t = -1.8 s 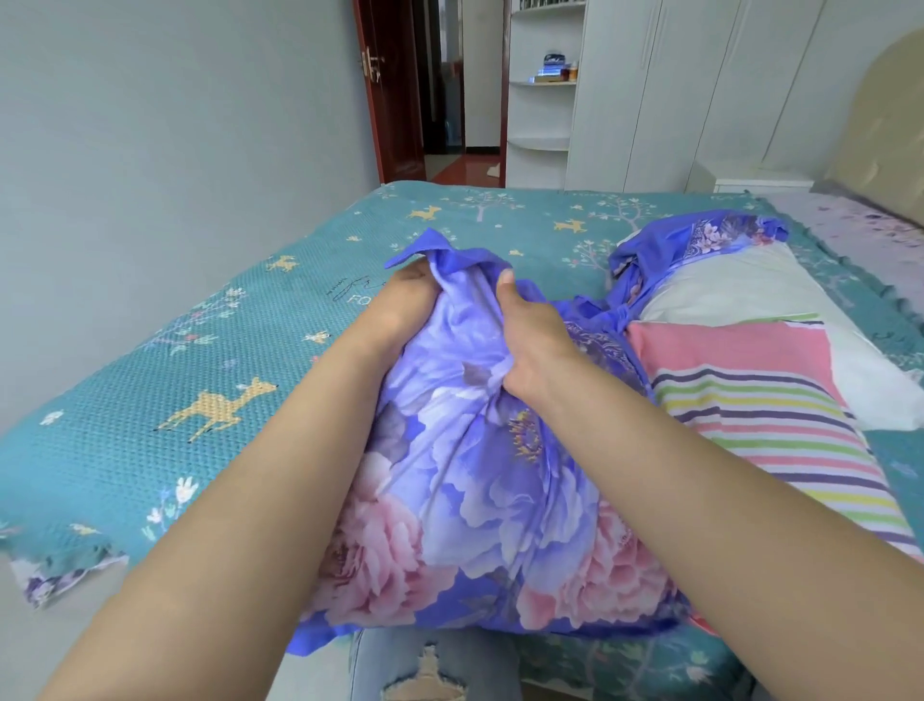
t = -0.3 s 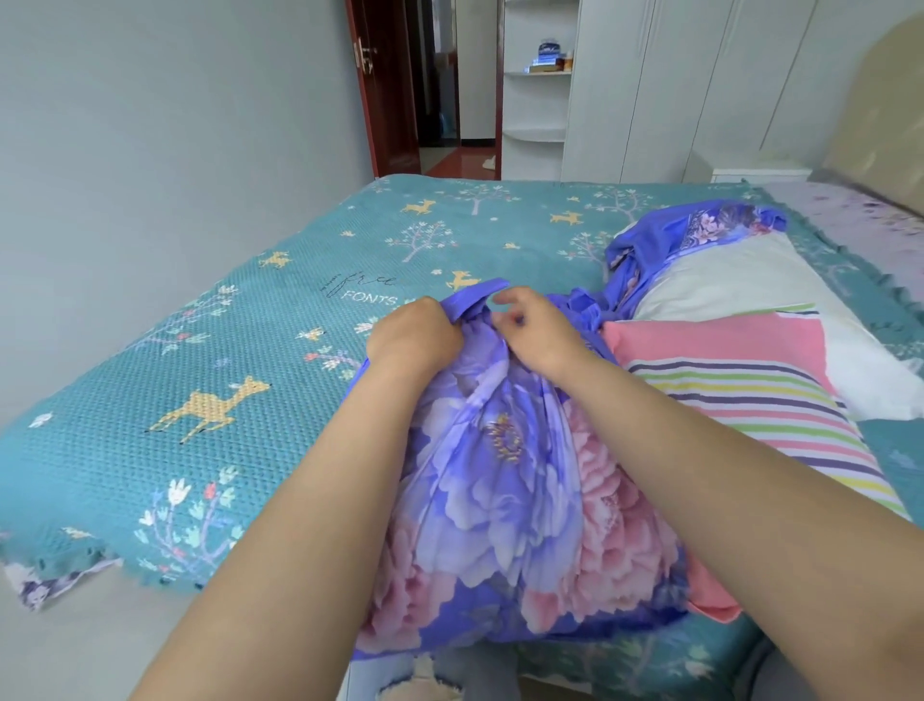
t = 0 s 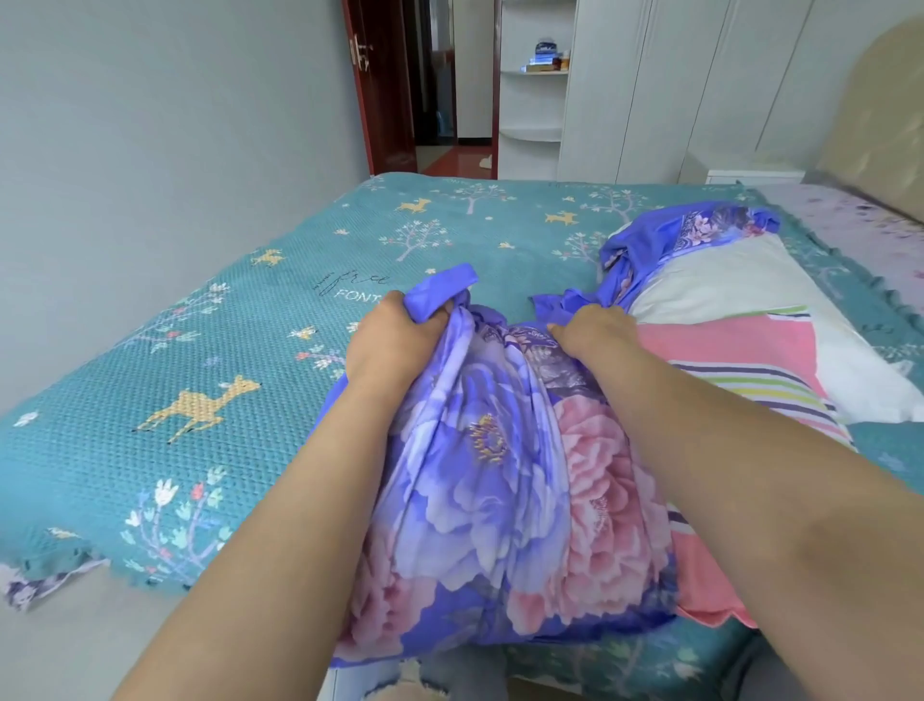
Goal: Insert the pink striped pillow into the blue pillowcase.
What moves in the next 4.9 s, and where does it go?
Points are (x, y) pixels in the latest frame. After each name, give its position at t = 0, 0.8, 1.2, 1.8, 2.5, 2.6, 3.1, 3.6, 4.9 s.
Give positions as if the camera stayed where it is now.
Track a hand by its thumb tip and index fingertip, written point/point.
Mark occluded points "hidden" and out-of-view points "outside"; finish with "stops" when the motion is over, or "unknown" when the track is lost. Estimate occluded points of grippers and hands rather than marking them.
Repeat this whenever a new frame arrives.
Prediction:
blue floral pillowcase: (498, 470) (482, 450) (489, 448) (475, 453) (475, 452) (474, 436) (462, 455) (471, 440) (530, 460)
pink striped pillow: (729, 383) (729, 383) (729, 383) (729, 383) (839, 525) (832, 519) (778, 486) (860, 461) (856, 448)
left hand: (445, 299)/(413, 317) (349, 263)/(335, 283) (368, 307)/(343, 321) (364, 437)/(353, 461) (321, 433)/(312, 459) (319, 405)/(313, 435) (318, 485)/(316, 530) (317, 395)/(302, 414) (497, 390)/(485, 361)
right hand: (548, 317)/(584, 317) (675, 273)/(685, 280) (682, 310)/(693, 315) (637, 368)/(654, 355) (639, 468)/(635, 442) (631, 474)/(634, 450) (613, 575)/(595, 520) (684, 431)/(664, 408) (715, 377)/(696, 357)

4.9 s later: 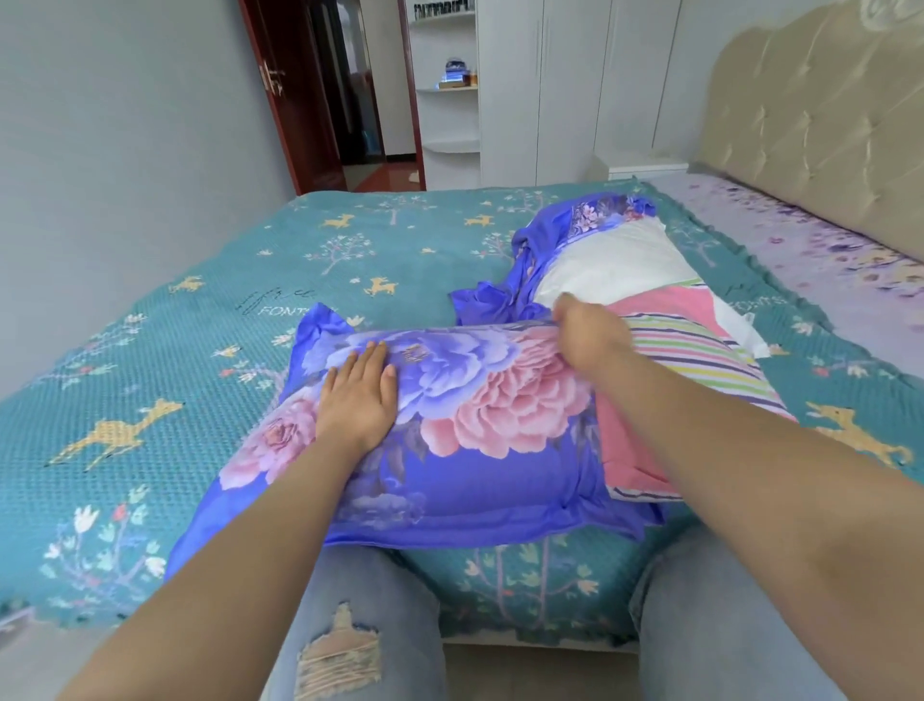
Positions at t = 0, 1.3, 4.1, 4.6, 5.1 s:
blue floral pillowcase: (433, 426) (448, 451) (469, 409) (482, 406) (499, 409)
left hand: (394, 367)/(386, 345) (497, 316)/(477, 312) (597, 398)/(591, 411) (592, 412)/(576, 372) (655, 401)/(644, 361)
right hand: (575, 332)/(562, 318) (542, 333)/(557, 343) (635, 389)/(627, 395) (747, 418)/(772, 446) (780, 448)/(778, 447)

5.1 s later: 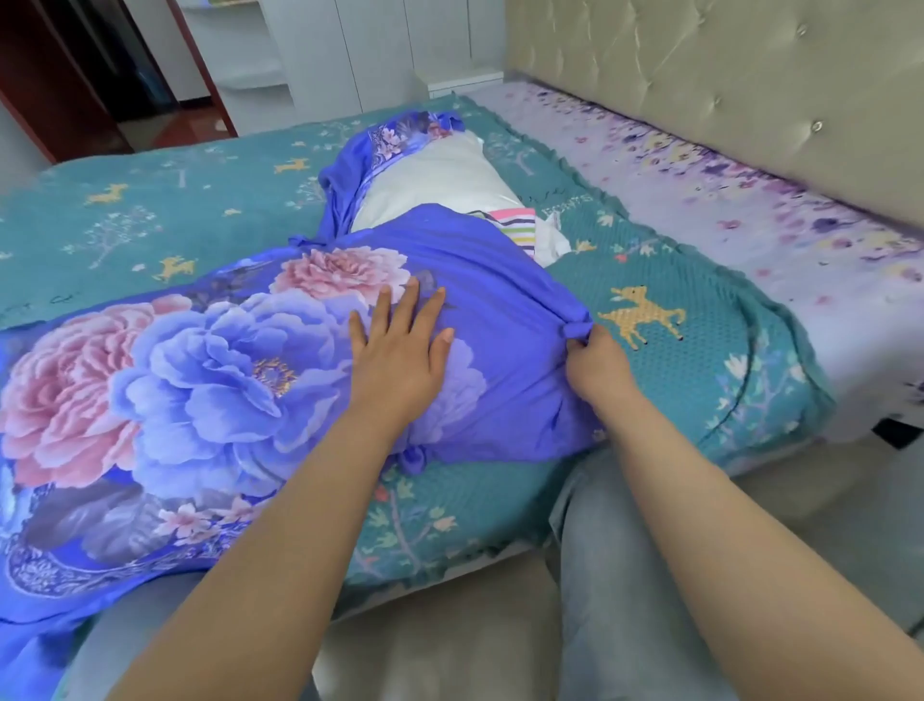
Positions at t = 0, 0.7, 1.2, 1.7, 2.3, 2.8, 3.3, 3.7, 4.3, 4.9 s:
blue floral pillowcase: (296, 383) (287, 384) (345, 364) (360, 363) (324, 316) (308, 328) (19, 62) (201, 265) (204, 268) (219, 256)
pink striped pillow: (513, 228) (513, 228) (532, 219) (506, 197) (463, 53) (443, 57) (282, 144) (343, 338) (345, 343) (354, 335)
left hand: (448, 330)/(438, 290) (416, 293)/(395, 253) (369, 244)/(350, 224) (380, 264)/(347, 251) (209, 216)/(216, 223) (307, 256)/(293, 219) (77, 204)/(86, 197) (224, 403)/(222, 392) (188, 363)/(189, 355) (203, 322)/(217, 327)
right hand: (576, 342)/(578, 340) (451, 208)/(482, 229) (535, 234)/(537, 238) (529, 229)/(528, 241) (503, 86)/(485, 109) (520, 108)/(519, 132) (246, 232)/(314, 272) (231, 453)/(223, 372) (286, 449)/(284, 424) (288, 460)/(248, 349)

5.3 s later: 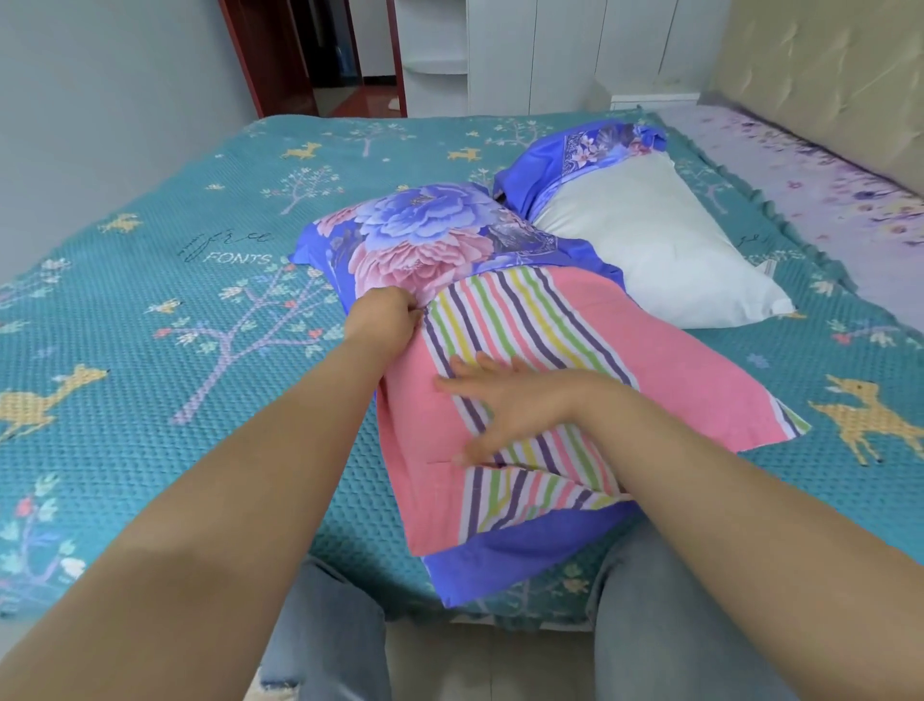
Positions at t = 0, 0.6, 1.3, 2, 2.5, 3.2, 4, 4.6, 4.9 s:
blue floral pillowcase: (426, 241) (414, 250) (408, 270) (398, 273) (394, 276) (396, 274) (409, 275) (381, 299) (376, 303)
pink striped pillow: (549, 369) (549, 380) (552, 414) (557, 409) (587, 412) (565, 426) (531, 428) (550, 407) (543, 426)
left hand: (411, 308)/(409, 314) (439, 320)/(423, 342) (366, 378)/(369, 386) (421, 348)/(410, 332) (517, 276)/(505, 251) (537, 257)/(535, 253) (397, 366)/(386, 363) (402, 418)/(384, 436) (433, 454)/(386, 432)
right hand: (451, 454)/(437, 367) (408, 400)/(435, 316) (426, 458)/(432, 367) (453, 417)/(443, 362) (457, 445)/(432, 441) (562, 339)/(573, 320) (565, 338)/(581, 300) (427, 479)/(438, 391) (439, 521)/(435, 407)

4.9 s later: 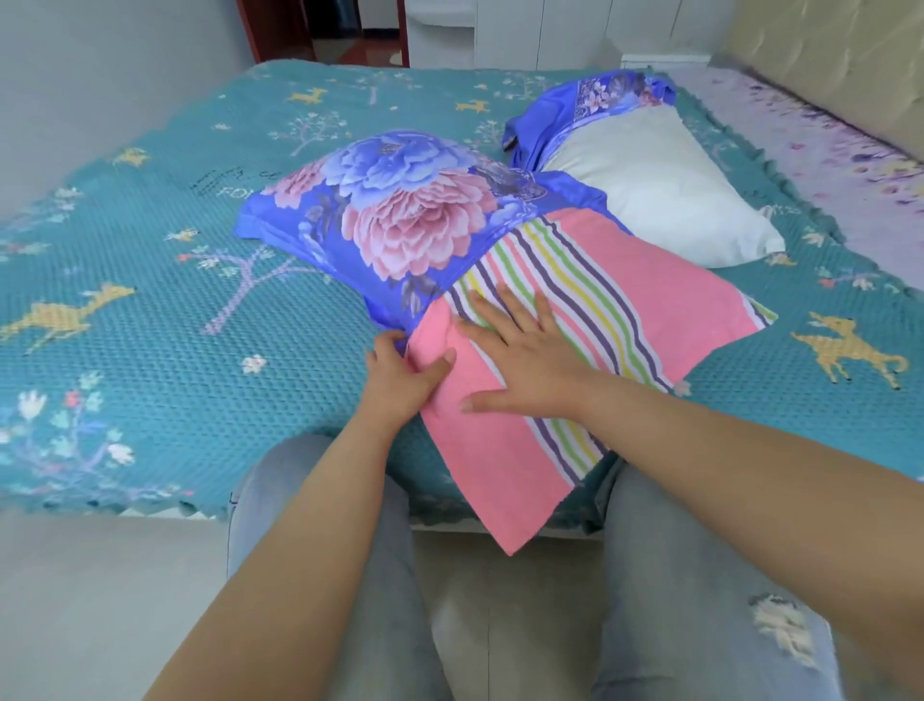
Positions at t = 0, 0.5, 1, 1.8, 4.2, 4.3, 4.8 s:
blue floral pillowcase: (404, 214) (408, 211) (397, 205) (393, 198) (362, 200) (364, 196) (404, 211)
pink striped pillow: (556, 325) (575, 302) (570, 249) (588, 233) (515, 202) (518, 203) (577, 241)
left hand: (453, 356)/(409, 340) (455, 333)/(476, 348) (508, 392)/(488, 337) (475, 345)/(459, 289) (455, 305)/(448, 298) (460, 295)/(454, 290) (495, 311)/(475, 315)
right hand: (460, 405)/(457, 311) (529, 428)/(513, 333) (573, 286)/(570, 275) (547, 250)/(584, 174) (464, 262)/(459, 236) (453, 270)/(451, 240) (523, 312)/(508, 273)

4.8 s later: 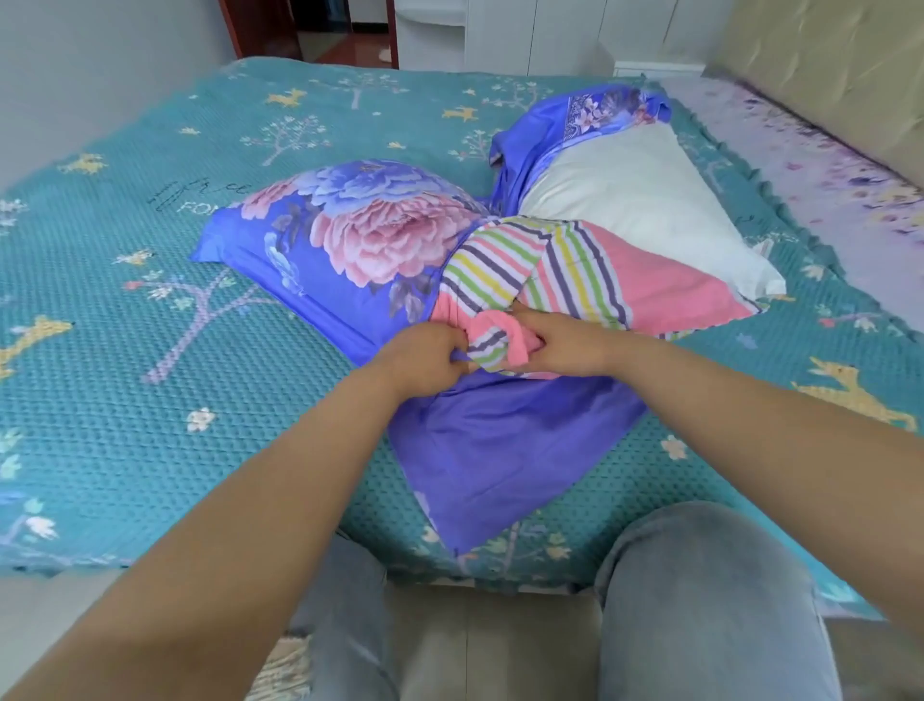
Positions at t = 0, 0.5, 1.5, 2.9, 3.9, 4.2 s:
blue floral pillowcase: (368, 253) (370, 236) (360, 251) (327, 258) (311, 244) (284, 242)
pink striped pillow: (563, 289) (555, 297) (556, 327) (488, 341) (434, 320) (409, 279)
left hand: (472, 363)/(450, 367) (481, 381)/(456, 367) (450, 365)/(435, 365) (389, 393)/(378, 376) (456, 281)/(437, 241) (407, 253)/(387, 202)
right hand: (503, 368)/(487, 320) (478, 350)/(473, 307) (450, 367)/(451, 373) (448, 452)/(395, 389) (532, 252)/(533, 248) (477, 344)/(466, 326)

